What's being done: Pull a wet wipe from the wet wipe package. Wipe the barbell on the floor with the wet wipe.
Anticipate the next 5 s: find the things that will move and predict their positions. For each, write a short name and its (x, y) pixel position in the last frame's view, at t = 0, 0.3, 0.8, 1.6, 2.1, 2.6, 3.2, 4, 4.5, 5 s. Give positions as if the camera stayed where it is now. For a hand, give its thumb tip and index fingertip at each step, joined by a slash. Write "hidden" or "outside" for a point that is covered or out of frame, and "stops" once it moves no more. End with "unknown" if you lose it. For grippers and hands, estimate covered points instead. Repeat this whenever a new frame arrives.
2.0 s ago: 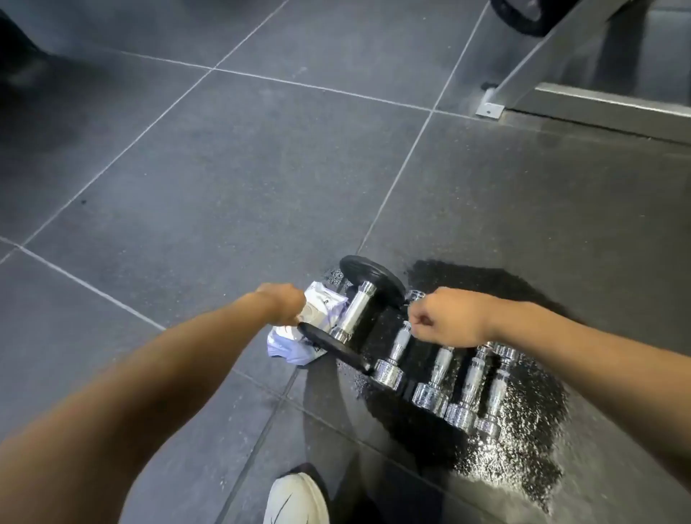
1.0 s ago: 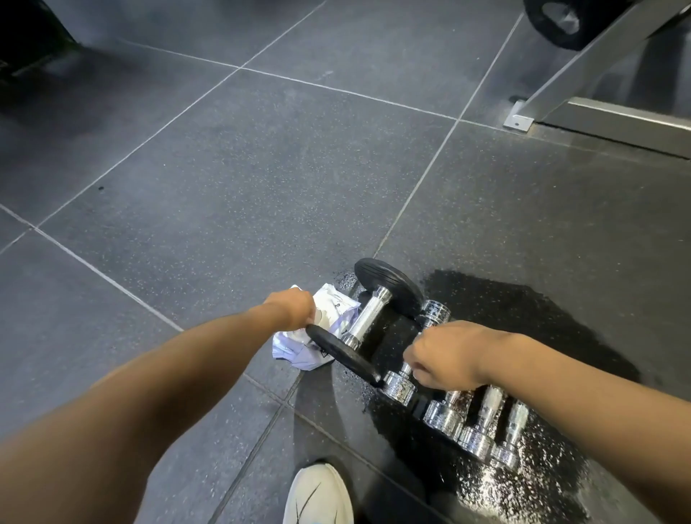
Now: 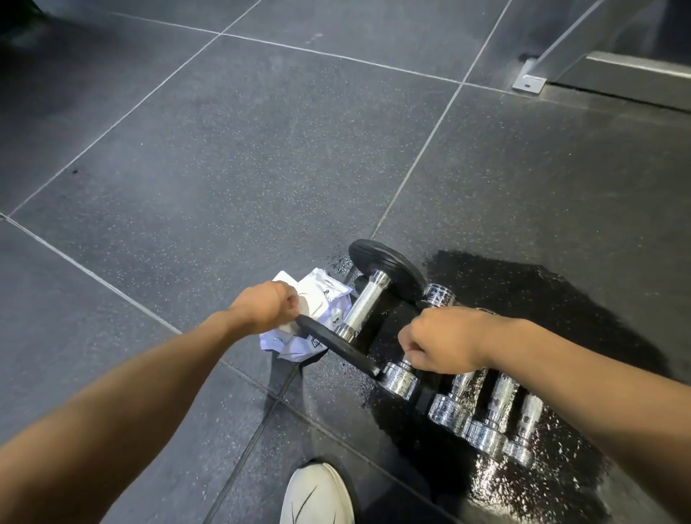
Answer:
white wet wipe: (297, 310) (285, 312) (352, 278) (392, 299) (405, 300) (379, 314) (354, 300) (367, 289) (367, 287) (362, 282)
left hand: (285, 305)/(280, 312) (284, 293)/(278, 301) (321, 266)/(324, 266) (381, 297)/(380, 282) (354, 274)/(360, 284) (357, 271)/(350, 280) (345, 265)/(341, 268) (320, 257)/(321, 276) (319, 261)/(319, 279) (318, 264)/(318, 281)
right hand: (409, 352)/(419, 359) (404, 343)/(413, 351) (379, 281)/(374, 278) (423, 284)/(407, 274) (463, 277)/(446, 278) (427, 289)/(418, 291) (399, 320)/(397, 311) (366, 324)/(351, 326) (362, 327)/(351, 323) (361, 327)/(342, 315)

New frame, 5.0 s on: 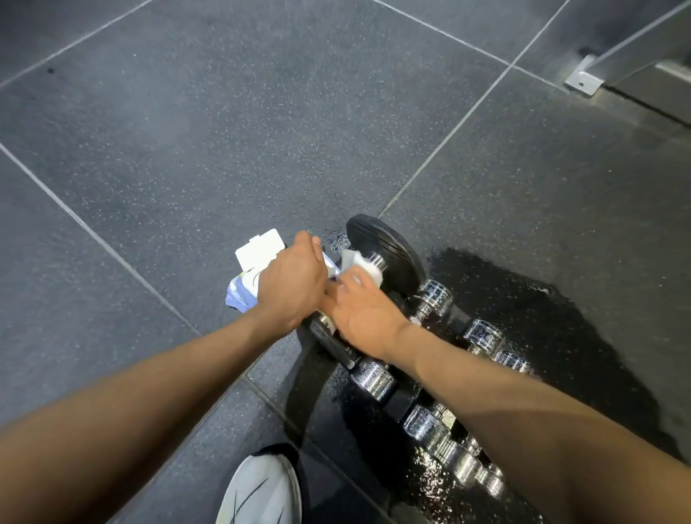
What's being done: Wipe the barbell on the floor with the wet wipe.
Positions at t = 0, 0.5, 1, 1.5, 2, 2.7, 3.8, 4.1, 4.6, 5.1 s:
white wet wipe: (360, 266) (337, 302) (359, 278) (335, 301) (358, 272) (364, 273) (363, 272) (362, 258) (328, 313) (359, 265)
right hand: (348, 316)/(330, 299) (353, 300)/(343, 286) (338, 315)/(316, 297) (347, 293)/(341, 283) (346, 314)/(319, 290) (340, 323)/(342, 317) (333, 322)/(328, 309) (358, 297)/(336, 284) (348, 323)/(347, 303) (352, 304)/(324, 287)

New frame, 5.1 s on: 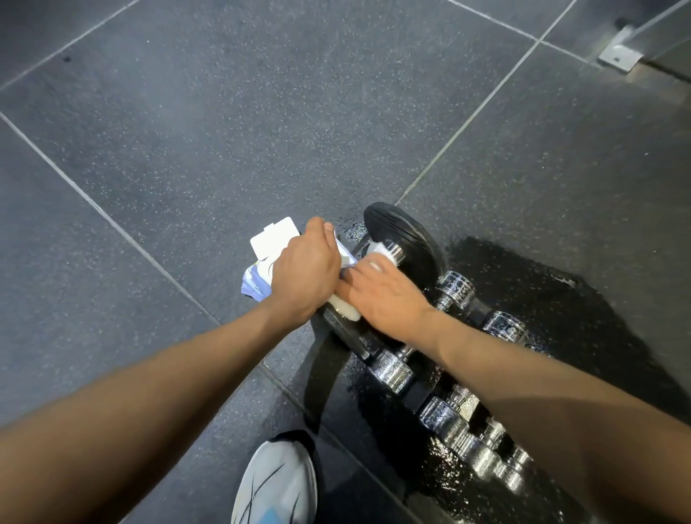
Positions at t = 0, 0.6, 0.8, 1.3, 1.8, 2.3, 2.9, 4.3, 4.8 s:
white wet wipe: (376, 254) (341, 307) (386, 265) (366, 286) (343, 309) (375, 269) (380, 269) (377, 265) (377, 264)
left hand: (326, 221)/(325, 243) (332, 224)/(328, 242) (332, 222)/(326, 241) (340, 226)/(332, 244) (336, 223)/(328, 240) stops
right hand: (368, 294)/(339, 277) (360, 298)/(360, 293) (359, 321)/(353, 300) (383, 284)/(368, 261) (358, 311)/(356, 298) (386, 303)/(352, 268) (404, 302)/(386, 267) (379, 267)/(376, 266) (398, 283)/(392, 245)

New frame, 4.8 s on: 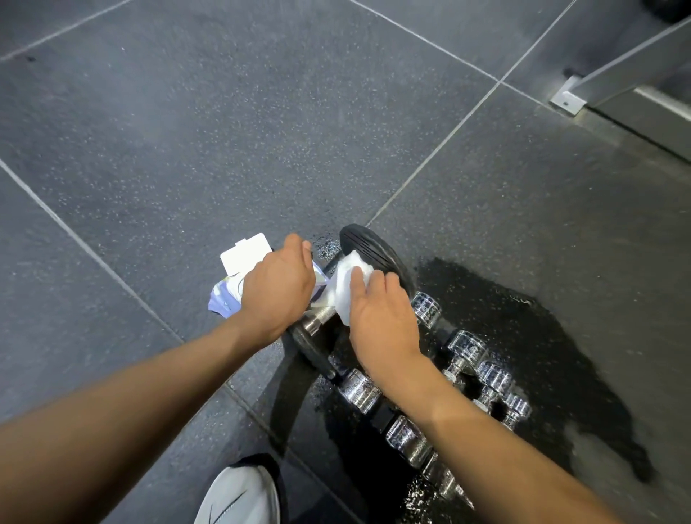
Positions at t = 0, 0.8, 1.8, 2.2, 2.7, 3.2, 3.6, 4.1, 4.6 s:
white wet wipe: (348, 283) (352, 283) (354, 266) (348, 287) (333, 301) (349, 282) (349, 286) (335, 301) (354, 260)
left hand: (305, 241)/(298, 262) (308, 242)/(300, 261) (307, 241)/(300, 260) (304, 241)/(298, 260) (302, 241)/(298, 259) (303, 241)/(298, 259) (306, 245)/(297, 259) (303, 244)/(297, 261) (326, 333)/(310, 328)
right hand: (367, 302)/(362, 265) (324, 319)/(312, 302) (342, 312)/(328, 291) (328, 328)/(306, 303) (350, 304)/(330, 280) (331, 337)/(313, 299) (336, 342)/(302, 303) (360, 323)/(333, 283) (352, 336)/(331, 289)

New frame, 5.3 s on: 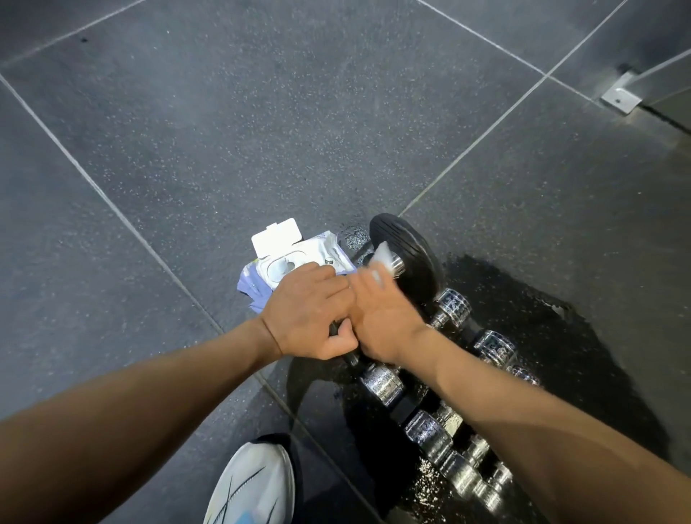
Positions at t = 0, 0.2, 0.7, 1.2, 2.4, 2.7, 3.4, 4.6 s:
white wet wipe: (379, 260) (364, 285) (376, 272) (380, 286) (368, 277) (363, 281) (361, 279) (375, 281)
right hand: (363, 321)/(352, 289) (381, 296)/(363, 263) (379, 313)/(376, 270) (382, 294)/(370, 282) (370, 254)/(354, 260) (351, 279)/(327, 283) (365, 267)/(345, 264) (389, 277)/(379, 271)

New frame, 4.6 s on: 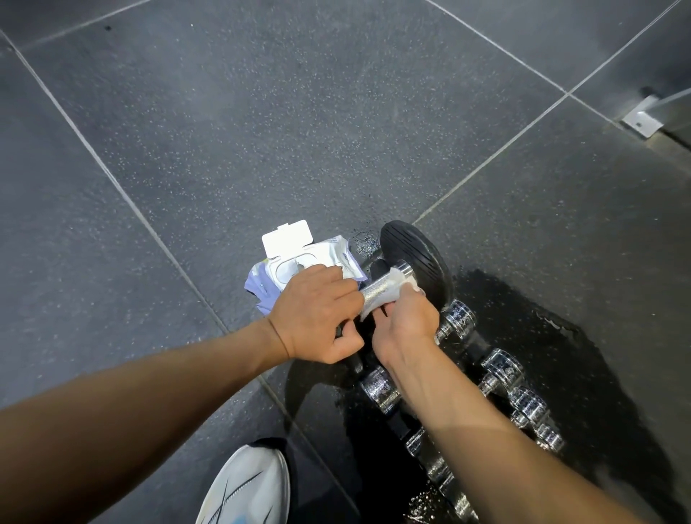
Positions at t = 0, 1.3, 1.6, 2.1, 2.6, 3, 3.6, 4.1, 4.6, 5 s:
white wet wipe: (385, 291) (379, 290) (377, 278) (379, 286) (382, 286) (388, 280) (379, 287) (374, 295) (376, 293) (390, 295)
right hand: (400, 288)/(390, 281) (373, 343)/(346, 307) (393, 325)/(374, 290) (385, 347)/(355, 314) (368, 335)/(347, 304) (344, 322)/(333, 320) (379, 343)/(349, 303) (361, 364)/(348, 326) (377, 295)/(362, 287) (407, 303)/(396, 283)

